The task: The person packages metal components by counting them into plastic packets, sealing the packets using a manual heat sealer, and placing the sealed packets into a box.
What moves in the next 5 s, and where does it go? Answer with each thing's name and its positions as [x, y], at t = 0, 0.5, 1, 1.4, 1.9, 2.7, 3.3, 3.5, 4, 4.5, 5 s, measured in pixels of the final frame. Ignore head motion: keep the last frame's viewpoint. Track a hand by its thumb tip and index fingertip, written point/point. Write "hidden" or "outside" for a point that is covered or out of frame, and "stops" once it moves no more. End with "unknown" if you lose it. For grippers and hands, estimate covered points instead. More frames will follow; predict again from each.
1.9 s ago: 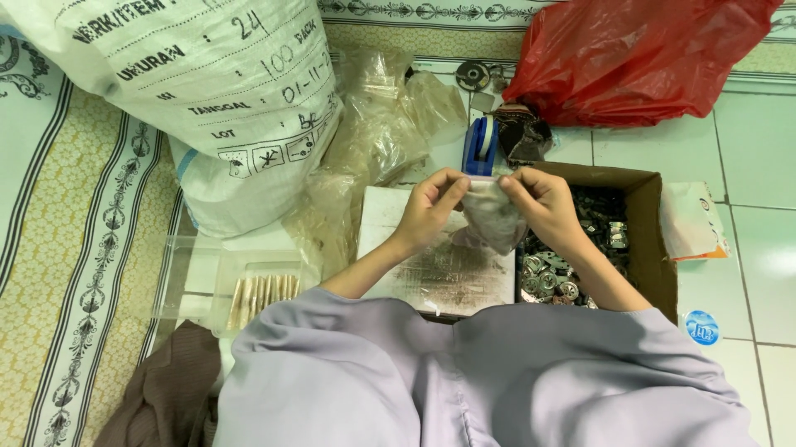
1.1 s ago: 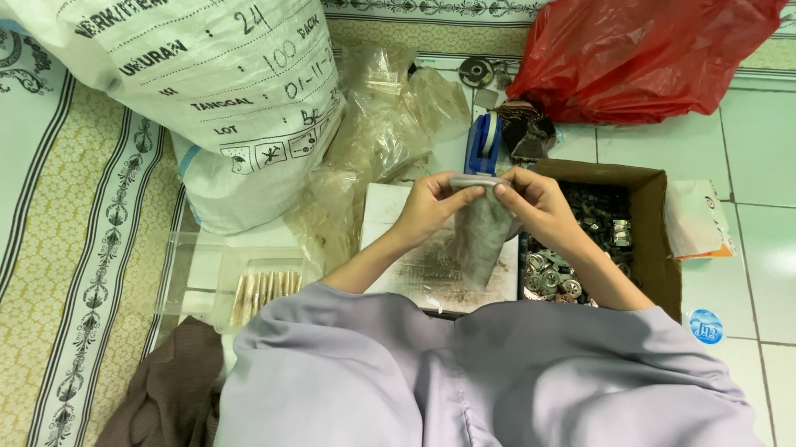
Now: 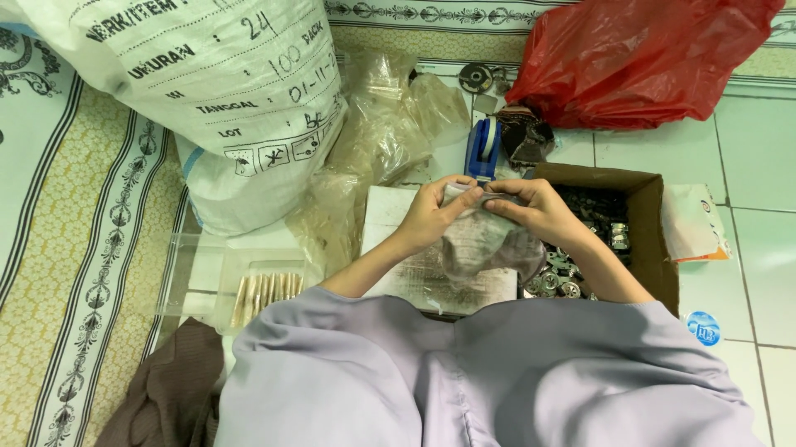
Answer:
stained grey cloth: [483, 231] [484, 224] [477, 229] [478, 232] [463, 230] [483, 216] [512, 235] [483, 230] [498, 222] [500, 208] [503, 218]
left hand: [479, 194]/[478, 198] [480, 197]/[477, 190] [483, 178]/[461, 209] [487, 188]/[469, 210] [442, 167]/[443, 179] [458, 182]/[462, 183] [483, 207]/[490, 181] [474, 193]/[476, 188] [472, 182]/[473, 189] [472, 195]/[459, 172] [473, 197]/[463, 196]
right hand: [484, 205]/[474, 197] [494, 210]/[497, 216] [487, 201]/[480, 207] [486, 196]/[497, 221] [479, 206]/[481, 215] [487, 200]/[491, 209] [491, 202]/[482, 210] [495, 197]/[491, 209] [502, 179]/[514, 209] [511, 180]/[510, 178] [514, 175]/[516, 189]

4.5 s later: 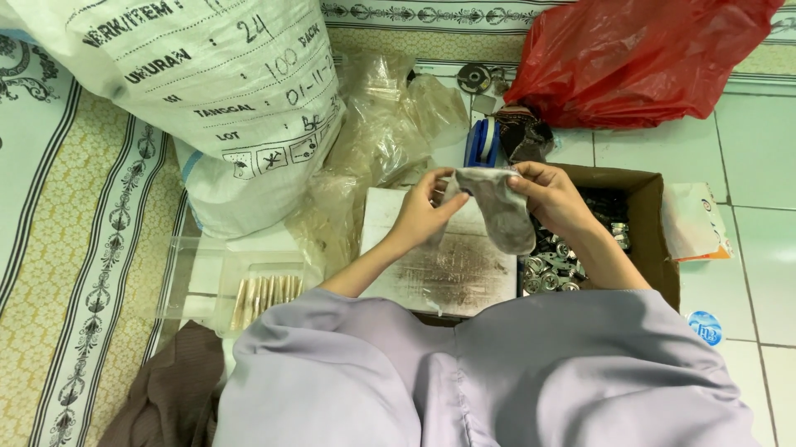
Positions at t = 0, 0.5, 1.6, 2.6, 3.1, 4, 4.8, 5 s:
stained grey cloth: [498, 207] [501, 217] [476, 207] [452, 150] [441, 165] stops
left hand: [468, 196]/[455, 172] [470, 197]/[460, 196] [479, 194]/[475, 187] [463, 206]/[436, 150] [552, 232]/[556, 198] [537, 281]/[550, 268] [575, 252]/[561, 243] [572, 239]/[560, 233]
right hand: [508, 179]/[507, 177] [511, 174]/[513, 188] [483, 195]/[474, 186] [465, 172]/[472, 151] [576, 194]/[578, 191] [574, 302]/[586, 273] [562, 273]/[567, 263] [586, 260]/[592, 252]

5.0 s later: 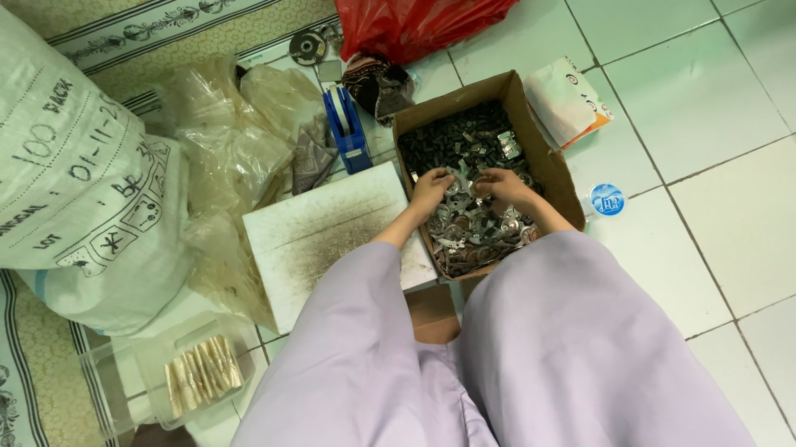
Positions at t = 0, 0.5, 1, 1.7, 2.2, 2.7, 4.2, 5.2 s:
round silver metal part: hidden hidden hidden hidden [417, 187] [328, 227] [342, 231] [342, 231]
left hand: [454, 173]/[445, 170] [459, 183]/[451, 178] [455, 192]/[455, 192] [443, 215]/[441, 217] [421, 190]/[418, 188] [322, 234]/[325, 222] [461, 219]/[467, 196] [441, 232]/[449, 218]
right hand: [469, 190]/[476, 177] [467, 192]/[466, 185] [474, 178]/[470, 174] [478, 217]/[474, 194] [422, 187]/[425, 186] [344, 227]/[336, 223] [474, 223]/[469, 189] [475, 231]/[467, 214]

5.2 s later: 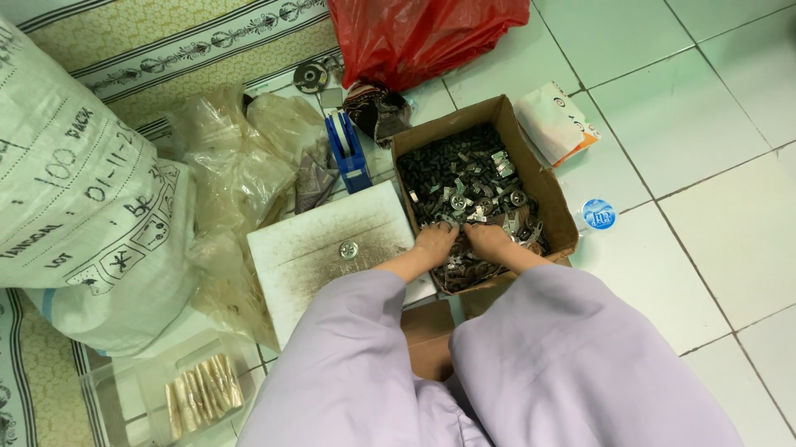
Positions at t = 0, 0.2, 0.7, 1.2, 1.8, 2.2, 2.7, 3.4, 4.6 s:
round silver metal part: hidden [457, 223] [401, 205] [353, 219] [354, 240] stops
left hand: [444, 248]/[451, 234] [458, 242]/[453, 223] [397, 207]/[396, 199] [333, 257]/[325, 235] [361, 274]/[355, 245] [407, 224]/[403, 201] [461, 249]/[466, 236] [445, 247]/[450, 238] [432, 201]/[429, 203]
right hand: [476, 246]/[469, 230] [459, 231]/[459, 224] [404, 208]/[406, 203] [363, 220]/[354, 216] [370, 252]/[356, 240] [418, 197]/[419, 181] [475, 252]/[464, 224] [477, 246]/[476, 233] [435, 202]/[437, 198]

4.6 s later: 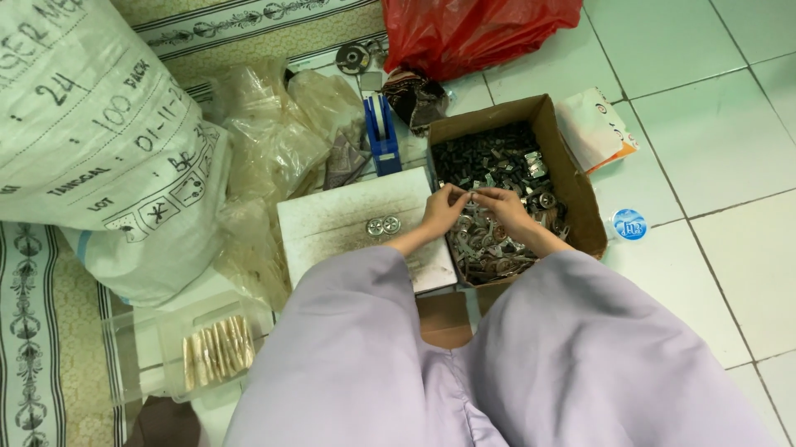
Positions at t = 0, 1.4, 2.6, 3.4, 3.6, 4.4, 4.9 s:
round silver metal part: [471, 195] [406, 213] [399, 218] stops
round silver metal part: hidden hidden [485, 226] [427, 175] [392, 195] [374, 215] [369, 208]
left hand: [469, 193]/[465, 195] [413, 216]/[406, 182] [483, 231]/[480, 227] [429, 180]/[429, 177] [388, 196]/[390, 194] [359, 224]/[367, 207] [465, 212]/[470, 192]
right hand: [473, 194]/[473, 191] [436, 188]/[436, 171] [482, 232]/[478, 220] [435, 179]/[435, 173] [399, 196]/[391, 194] [402, 199]/[385, 191] [475, 182]/[477, 164]

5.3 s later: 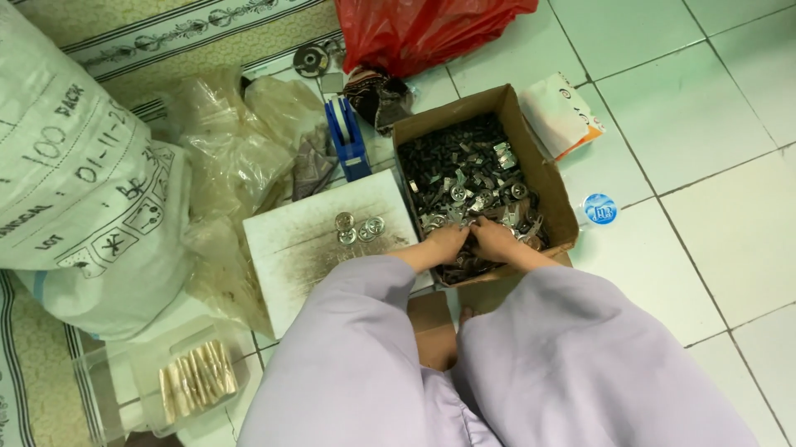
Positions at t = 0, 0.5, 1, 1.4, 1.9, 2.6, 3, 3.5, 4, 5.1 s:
round silver metal part: hidden [462, 228] [467, 196] [458, 180] [383, 182] [351, 211] stops
left hand: [453, 253]/[464, 232] [458, 233]/[459, 225] [468, 200]/[462, 200] [452, 179]/[448, 177] [381, 181]/[378, 182] [348, 232]/[336, 205] [352, 226]/[337, 196] [450, 223]/[455, 192] [438, 243]/[431, 245] [451, 225]/[448, 214]
right hand: [473, 250]/[472, 232] [466, 235]/[467, 232] [470, 200]/[468, 196] [466, 178]/[463, 174] [388, 181]/[387, 176] [358, 219]/[354, 213] [367, 207]/[359, 202] [457, 195]/[453, 187] [465, 249]/[456, 232] [468, 209]/[470, 208]

